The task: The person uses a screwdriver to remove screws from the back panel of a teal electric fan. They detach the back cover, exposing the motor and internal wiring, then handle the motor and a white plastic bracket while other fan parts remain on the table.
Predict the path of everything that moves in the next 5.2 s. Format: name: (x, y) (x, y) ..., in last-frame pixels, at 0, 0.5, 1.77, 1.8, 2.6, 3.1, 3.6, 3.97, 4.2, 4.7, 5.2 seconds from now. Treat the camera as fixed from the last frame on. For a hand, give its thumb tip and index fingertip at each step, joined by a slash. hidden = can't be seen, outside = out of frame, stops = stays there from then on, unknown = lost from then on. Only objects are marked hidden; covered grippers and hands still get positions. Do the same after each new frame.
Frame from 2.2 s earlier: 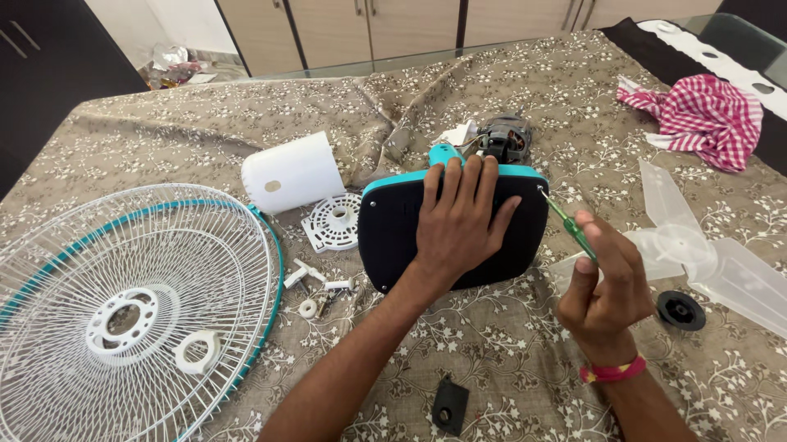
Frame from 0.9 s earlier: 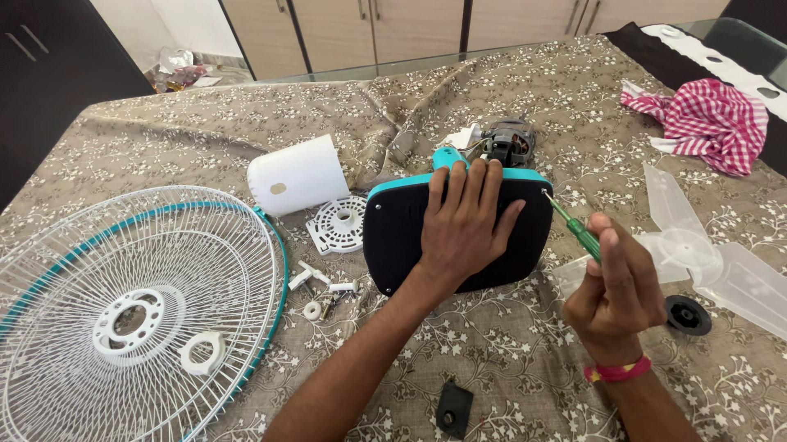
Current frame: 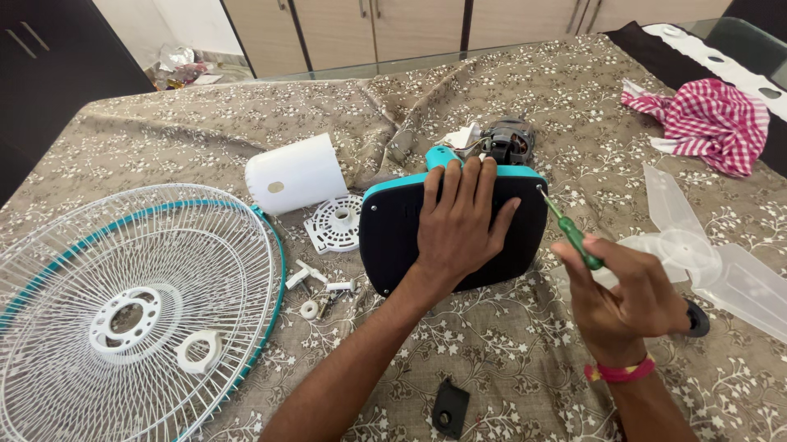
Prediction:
green-handled screwdriver: (568, 227) (581, 221) (586, 221) (586, 221) (585, 221) (576, 226) (567, 234) (577, 230) (570, 213) (566, 227) (570, 238)
small silver screw: (539, 188) (540, 189) (544, 189) (544, 189) (541, 188) (541, 187) (543, 186) (545, 190) (544, 190) (544, 202) (549, 206)
left hand: (515, 200)/(485, 160) (516, 202)/(486, 161) (516, 223)/(515, 172) (516, 225)/(516, 175) (528, 231)/(533, 187) (529, 233)/(533, 187) (536, 211)/(523, 165) (540, 215)/(523, 167) (548, 211)/(524, 171) (553, 214)/(527, 184) (560, 216)/(534, 192)
right hand: (559, 250)/(591, 239) (590, 242)/(603, 201) (598, 233)/(628, 203) (601, 231)/(628, 200) (609, 237)/(634, 204) (579, 237)/(595, 233) (573, 233)/(575, 229) (564, 229)/(579, 218) (570, 227)/(578, 207) (568, 241)/(580, 232) (580, 229)/(541, 241)

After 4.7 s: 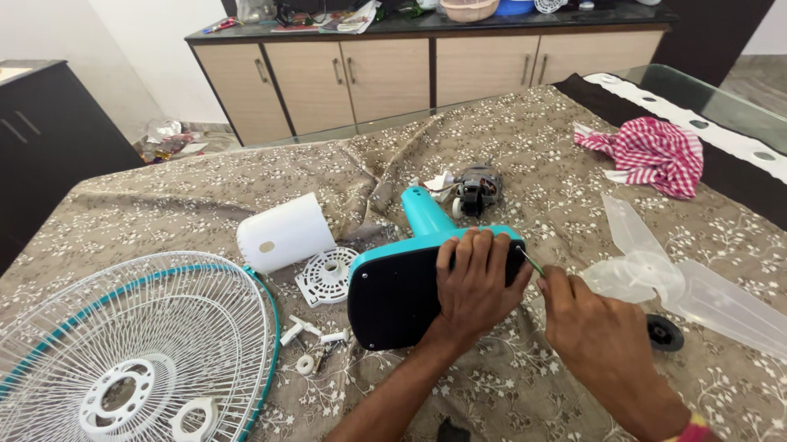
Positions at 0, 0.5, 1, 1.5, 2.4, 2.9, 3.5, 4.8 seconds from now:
green-handled screwdriver: (541, 271) (547, 280) (556, 307) (537, 291) (543, 299) (535, 296) (540, 311) (495, 348)
small silver screw: (519, 249) (525, 253) (525, 272) (520, 269) (519, 274) (518, 277) (519, 274) (501, 250)
left hand: (529, 260)/(502, 235) (534, 262)/(508, 242) (531, 282)/(511, 247) (521, 279)/(502, 243) (534, 277)/(500, 250) (517, 279)/(504, 251) (521, 282)/(502, 246) (303, 364)/(312, 352)
right hand: (544, 284)/(554, 275) (554, 272)/(523, 285) (548, 307)/(553, 300) (537, 304)/(545, 291) (555, 283)/(542, 300) (536, 299)/(538, 291) (543, 296)/(535, 298) (507, 359)/(497, 341)

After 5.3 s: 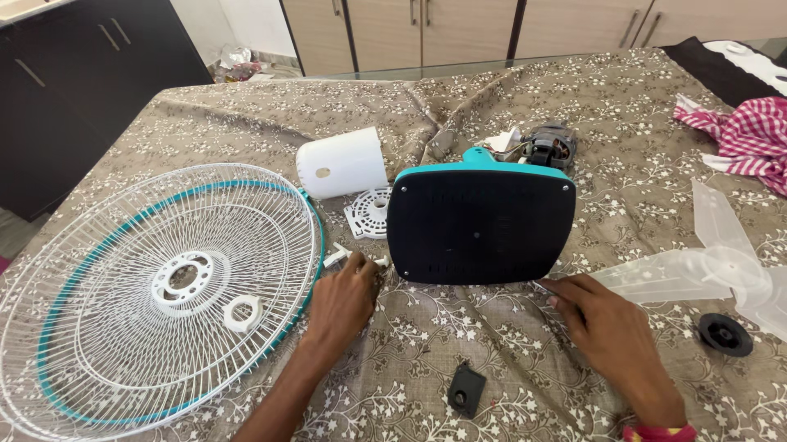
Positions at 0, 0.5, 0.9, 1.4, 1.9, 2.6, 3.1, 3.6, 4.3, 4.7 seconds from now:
green-handled screwdriver: (544, 286) (545, 291) (562, 315) (542, 313) (543, 311) (543, 311) (543, 311) hidden hidden hidden
small silver screw: hidden hidden hidden (516, 310) (554, 297) (540, 279) (541, 276) hidden hidden hidden
left hand: (369, 279)/(371, 268) (357, 283)/(363, 270) (378, 272)/(384, 271) (502, 307)/(502, 306) (518, 301)/(520, 297) (511, 304)/(513, 288) stops
right hand: (556, 299)/(548, 284) (546, 302)/(542, 289) (531, 308)/(528, 288) (524, 318)/(520, 305) (556, 299)/(555, 292) (546, 284)/(544, 276) (545, 276)/(549, 270) (534, 274)/(555, 283) stops

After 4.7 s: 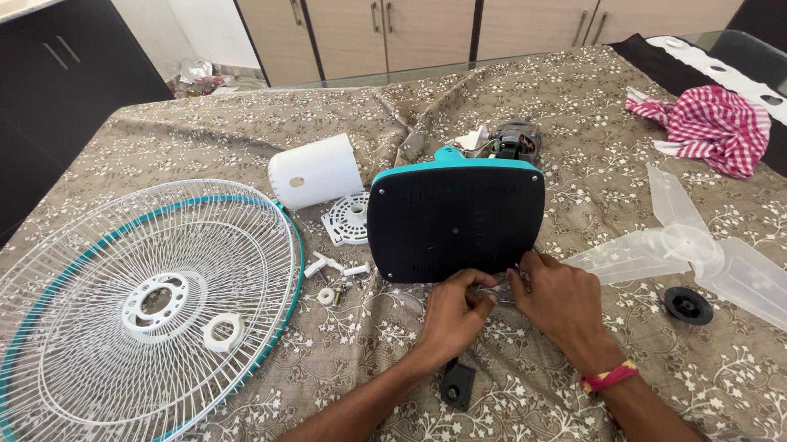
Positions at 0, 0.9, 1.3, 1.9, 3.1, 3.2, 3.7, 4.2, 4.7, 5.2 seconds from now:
teal fan base with black bottom plate: (455, 220) (456, 219) (447, 222) (453, 218) (444, 201) (428, 208) (437, 207) (487, 187) (488, 193) (501, 191)
green-handled screwdriver: hidden (547, 306) (547, 288) (541, 293) (539, 277) (538, 277) (540, 309) (546, 318) stops
small silver screw: hidden hidden hidden (510, 266) (510, 266) (510, 266) (510, 266) (510, 278) (509, 283) (512, 284)
left hand: (490, 299)/(492, 283) (484, 290)/(511, 261) (512, 268)/(507, 212) (410, 268)/(385, 263) (479, 267)/(473, 249) (482, 263)/(485, 252) (491, 268)/(472, 250) (503, 265)/(485, 241) (501, 270)/(488, 251) (508, 274)/(493, 259)
right hand: (513, 271)/(530, 271) (532, 309)/(543, 298) (553, 295)/(558, 293) (547, 296)/(548, 296) (551, 268)/(528, 267) (548, 267)/(527, 269) (542, 313)/(541, 300) (540, 317)/(543, 306) (533, 319)/(537, 306) (534, 320)/(550, 302)

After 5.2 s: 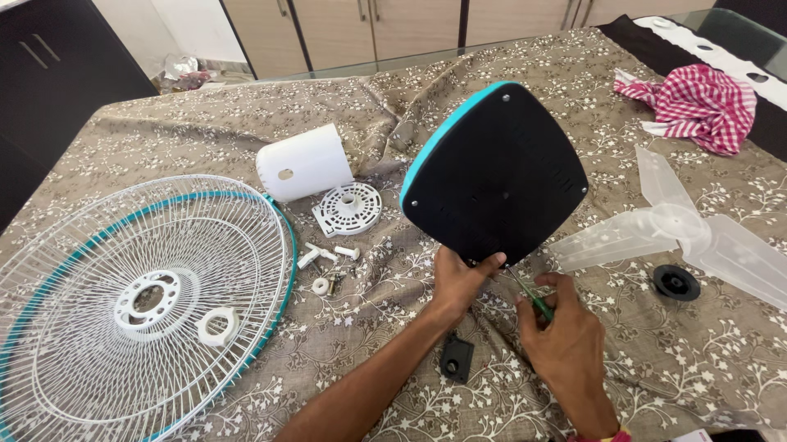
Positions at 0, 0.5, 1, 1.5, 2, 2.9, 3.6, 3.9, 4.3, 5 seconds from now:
green-handled screwdriver: (536, 301) (525, 286) (531, 290) (530, 297) (529, 294) (536, 292) (535, 291) (533, 292) (526, 279) (521, 282)
right hand: (528, 302)/(544, 284) (533, 287)/(532, 286) (534, 293)/(536, 287) (528, 297)/(533, 287) (517, 295)/(534, 288) (535, 296)/(539, 287) (531, 293)/(533, 282) (531, 294)/(532, 282) (528, 281)/(537, 288) (526, 275)/(516, 294)

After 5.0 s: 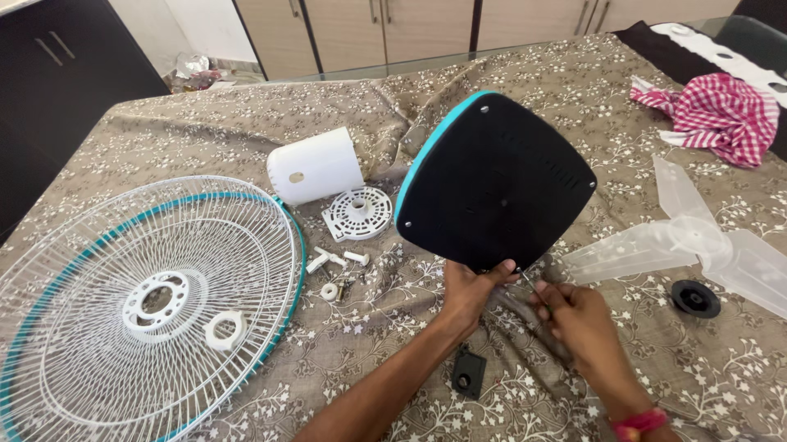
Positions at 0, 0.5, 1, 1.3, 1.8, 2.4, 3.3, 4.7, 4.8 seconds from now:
green-handled screwdriver: (536, 292) (535, 280) (533, 285) (529, 283) (529, 285) (542, 314) (547, 299) (535, 302) (545, 316)
left hand: (511, 264)/(495, 241) (509, 257)/(475, 231) (511, 261)/(491, 236) (511, 262)/(497, 244) (509, 261)/(494, 242) (510, 263)/(497, 248) (512, 263)/(499, 245) (506, 263)/(476, 240) (506, 261)/(475, 238)
right hand: (541, 286)/(530, 304) (539, 285)/(538, 287) (539, 289)/(545, 286) (531, 287)/(539, 292) (535, 285)/(530, 296) (534, 294)/(541, 292) (541, 298)/(545, 281) (540, 292)/(522, 297) (541, 293)/(528, 299)

